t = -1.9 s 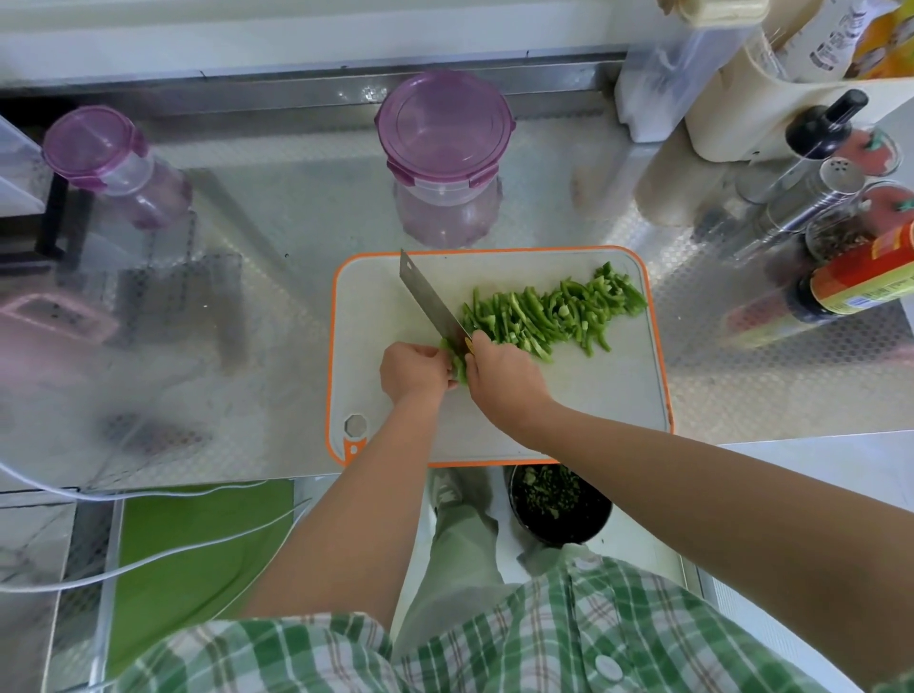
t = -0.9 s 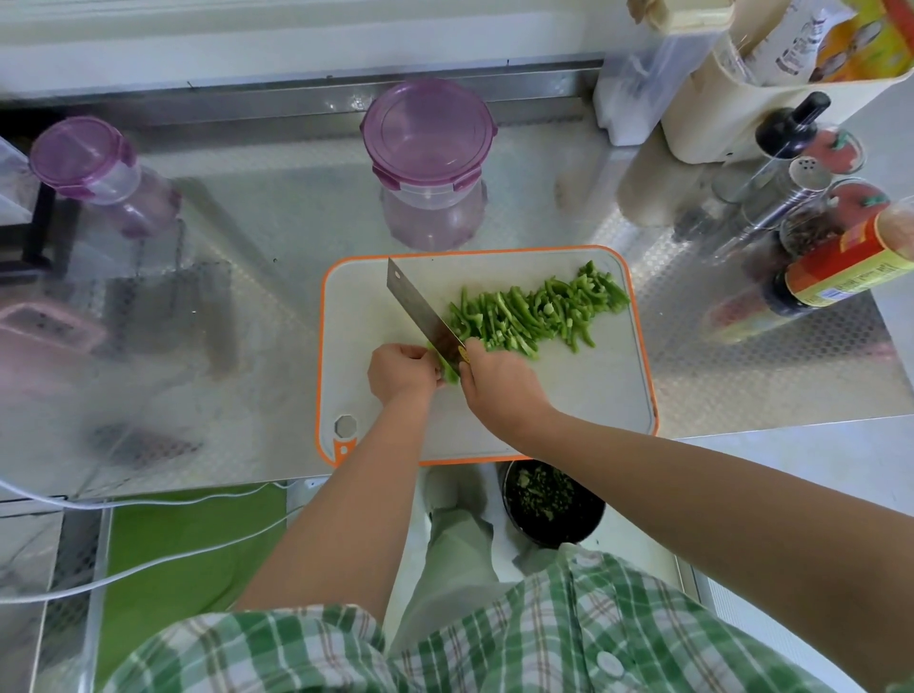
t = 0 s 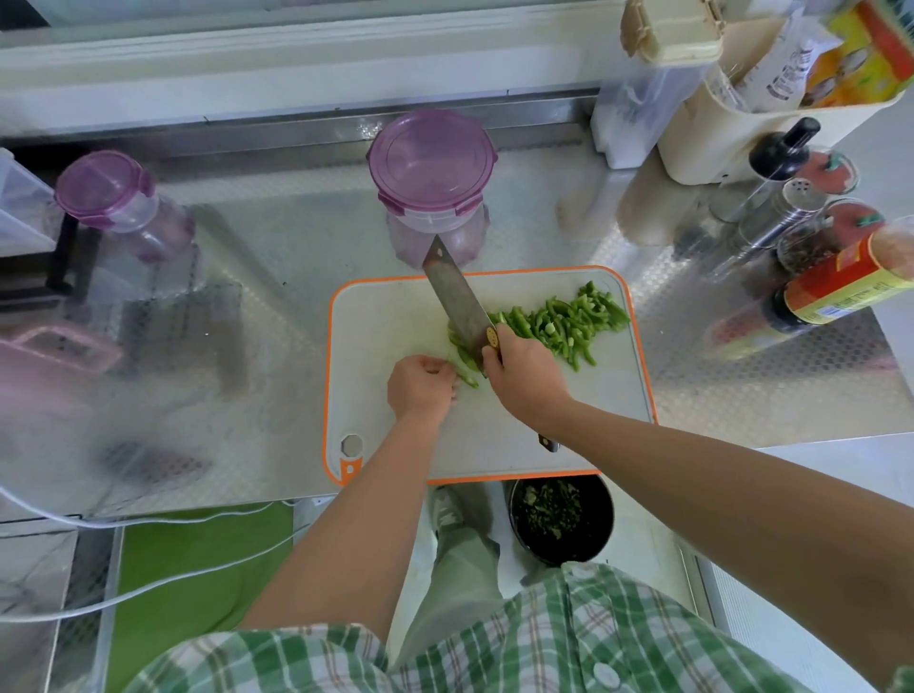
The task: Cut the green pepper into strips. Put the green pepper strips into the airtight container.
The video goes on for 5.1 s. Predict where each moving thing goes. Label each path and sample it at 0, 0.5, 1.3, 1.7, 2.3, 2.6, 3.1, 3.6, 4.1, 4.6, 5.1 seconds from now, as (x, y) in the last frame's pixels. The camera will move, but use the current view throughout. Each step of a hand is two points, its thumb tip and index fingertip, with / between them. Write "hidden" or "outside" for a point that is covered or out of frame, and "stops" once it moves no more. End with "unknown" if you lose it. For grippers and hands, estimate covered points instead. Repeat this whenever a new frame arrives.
kitchen knife with black handle: (468, 314) (458, 336) (468, 335) (462, 356) (458, 350) (456, 349) (402, 340) (289, 393) (293, 356) (286, 361) (286, 361)
large clear round container: (434, 209) (434, 209) (434, 209) (434, 209) (434, 209) (434, 209) (434, 209) (434, 209) (434, 209) (428, 206) (410, 239)
large purple clip-on lid: (431, 160) (431, 160) (431, 160) (431, 160) (431, 160) (431, 160) (431, 160) (431, 160) (431, 160) (428, 158) (408, 203)
pile of green pepper strips: (557, 324) (557, 324) (583, 328) (571, 326) (564, 325) (568, 327) (531, 329) stops
left hand: (449, 367)/(454, 372) (456, 375)/(455, 375) (460, 334)/(482, 353) (440, 347)/(462, 363) (430, 338)/(449, 350) (426, 336)/(443, 352) (373, 340)/(387, 359) (232, 389)/(250, 386) (299, 375)/(250, 380) (360, 252)/(360, 273) (390, 228)/(375, 262)
right hand: (490, 345)/(500, 355) (487, 365)/(499, 372) (523, 367)/(514, 339) (508, 370)/(497, 332) (503, 359)/(496, 320) (501, 355)/(487, 330) (435, 397)/(416, 338) (366, 400)/(357, 363) (396, 346)/(388, 331) (447, 187)/(453, 205) (437, 229)/(458, 232)

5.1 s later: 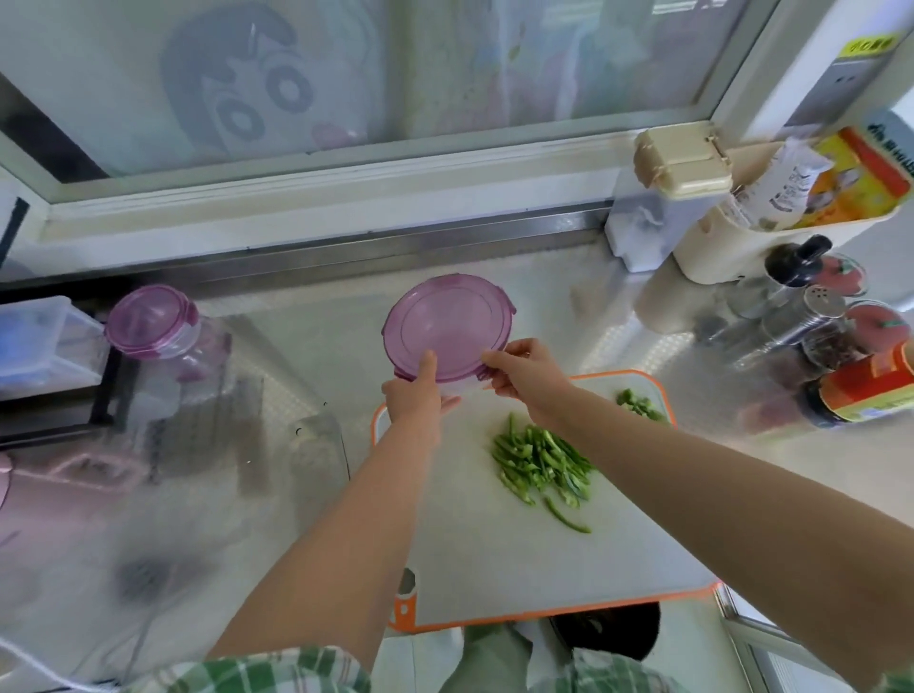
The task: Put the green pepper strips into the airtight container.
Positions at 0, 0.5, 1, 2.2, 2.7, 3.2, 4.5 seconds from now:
large clear round container: (450, 357) (448, 406) (450, 482) (450, 501) (442, 509) (454, 540) (432, 509)
large purple clip-on lid: (448, 327) (445, 386) (449, 479) (448, 501) (438, 512) (451, 549) (439, 492)
left hand: (432, 352)/(415, 379) (428, 425)/(420, 428) (384, 466)/(396, 498) (391, 477)/(373, 506) (412, 463)/(388, 453) (451, 485)/(430, 452) (379, 508)/(392, 495)
right hand: (481, 355)/(501, 355) (487, 419)/(503, 419) (489, 456)/(514, 455) (464, 428)/(490, 433) (466, 449)/(507, 470) (427, 464)/(468, 464) (423, 538)/(403, 465)

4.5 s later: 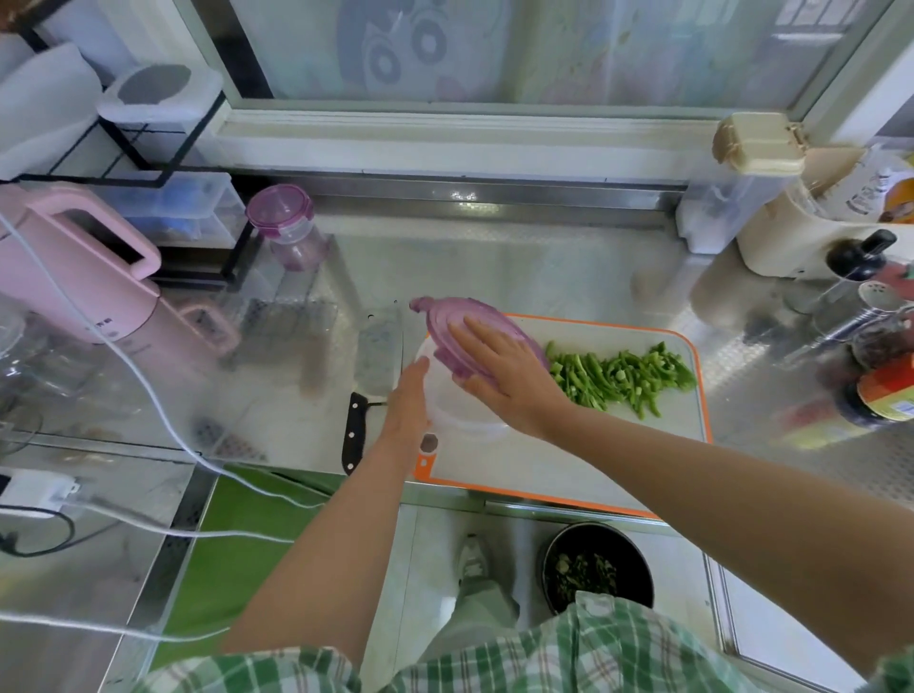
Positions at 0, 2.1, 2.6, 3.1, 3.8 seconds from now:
white cutting board with orange rim: (564, 413) hidden (545, 406) (535, 407) (522, 409)
large clear round container: (464, 389) (655, 380) (652, 384) (652, 397) (670, 405)
large purple clip-on lid: (478, 340) (776, 416) stops
pile of green pepper strips: (614, 377) hidden (594, 379) (587, 385) (579, 392)
right hand: (458, 373)/(453, 327) (710, 403)/(696, 407) (708, 418)/(711, 421) (720, 434)/(711, 443) (711, 444)/(693, 450)

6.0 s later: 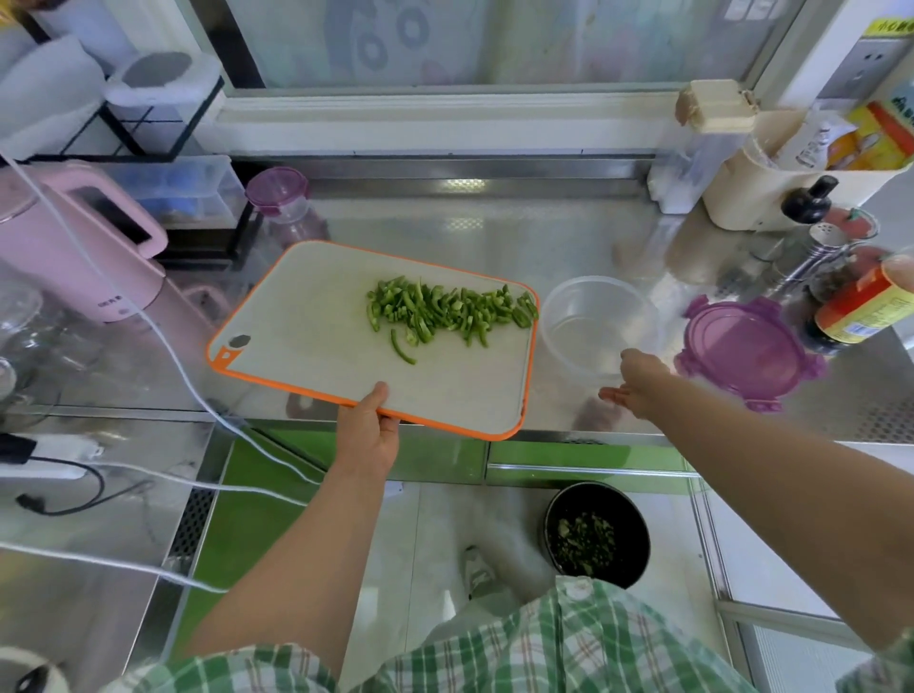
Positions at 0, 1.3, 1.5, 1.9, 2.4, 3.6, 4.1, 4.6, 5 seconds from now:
white cutting board with orange rim: (386, 334) (451, 318) (449, 321) (442, 317) (432, 315) (425, 294) stops
large clear round container: (597, 329) (628, 323) stops
pile of green pepper strips: (446, 309) (518, 292) (515, 293) (505, 292) (502, 299) (490, 284) (480, 283) (478, 278) (471, 279)
left hand: (390, 385)/(375, 372) (457, 371)/(468, 350) (476, 384)/(476, 359) (465, 370)/(449, 352) (463, 375)/(446, 353) (463, 356)/(435, 337) (459, 355)/(438, 334) stops
right hand: (622, 359)/(625, 366) (570, 349)/(569, 314) (565, 345)/(562, 314) (558, 344)/(551, 327) (577, 327)/(594, 288) (555, 316)/(553, 277) (581, 321)/(568, 299) (523, 323)/(517, 287) (589, 314)/(574, 304)

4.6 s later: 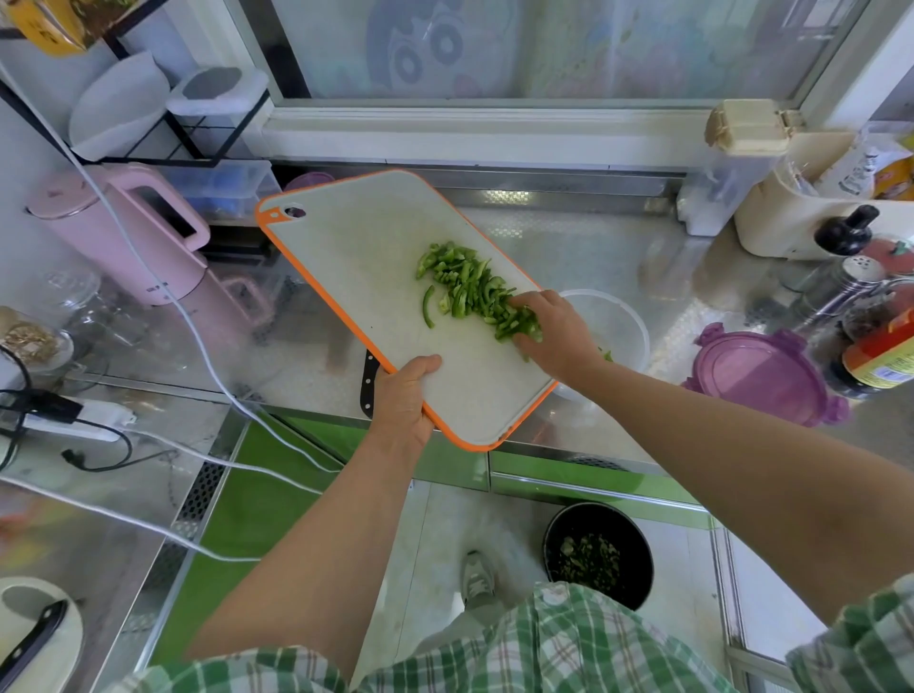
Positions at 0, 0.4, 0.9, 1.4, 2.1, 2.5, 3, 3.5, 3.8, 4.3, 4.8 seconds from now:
pile of green pepper strips: (474, 290) (472, 290) (466, 291) (469, 287) (464, 281) (464, 286) (464, 285) (461, 284) (457, 280) (460, 286) (467, 288)
right hand: (515, 337)/(513, 301) (585, 333)/(572, 322) (548, 342)/(543, 330) (497, 325)/(504, 287) (554, 320)/(552, 294) (544, 331)/(539, 326) (508, 339)/(509, 332) (535, 345)/(534, 335) (594, 339)/(584, 328) (562, 344)/(547, 332) (548, 346)/(557, 348)

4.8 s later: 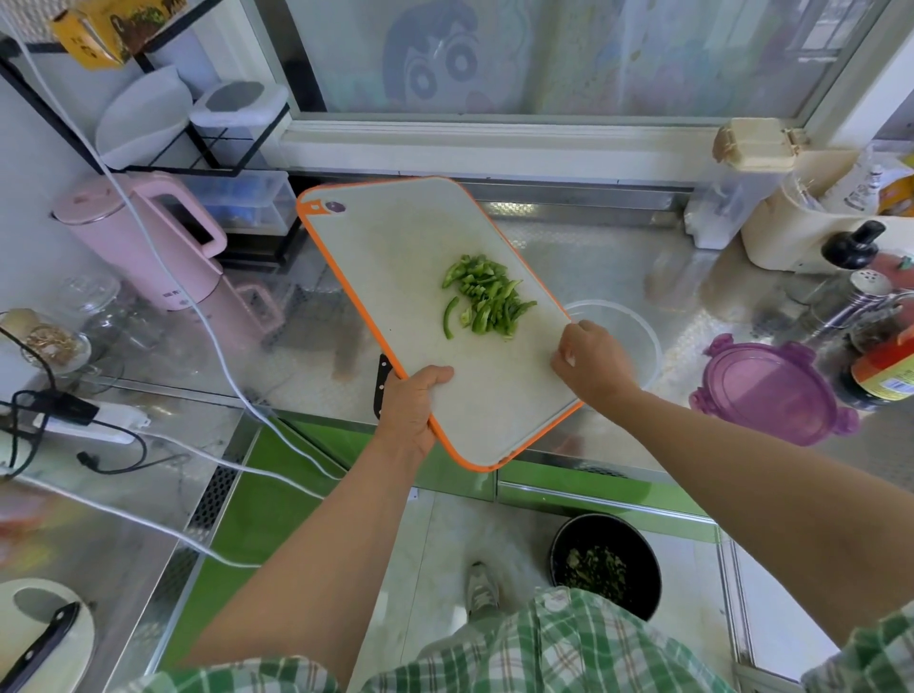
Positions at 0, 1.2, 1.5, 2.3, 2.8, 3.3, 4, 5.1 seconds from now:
white cutting board with orange rim: (446, 314) (457, 309) (459, 308) (464, 304) (462, 296) (463, 284) stops
pile of green pepper strips: (484, 296) (495, 298) (506, 300) (522, 306) (514, 297) (513, 285) (507, 283) (506, 274)
left hand: (455, 374)/(444, 351) (442, 366)/(441, 339) (444, 357)/(435, 332) (443, 357)/(436, 331) (441, 349)/(439, 323) (438, 337)/(440, 310) (436, 331)/(433, 309) (439, 327)/(435, 304)
right hand: (562, 354)/(570, 356) (500, 295)/(498, 272) (535, 304)/(533, 291) (603, 330)/(604, 334) (556, 334)/(553, 320) (557, 333)/(556, 307) (579, 346)/(578, 345) (582, 370)/(575, 357)

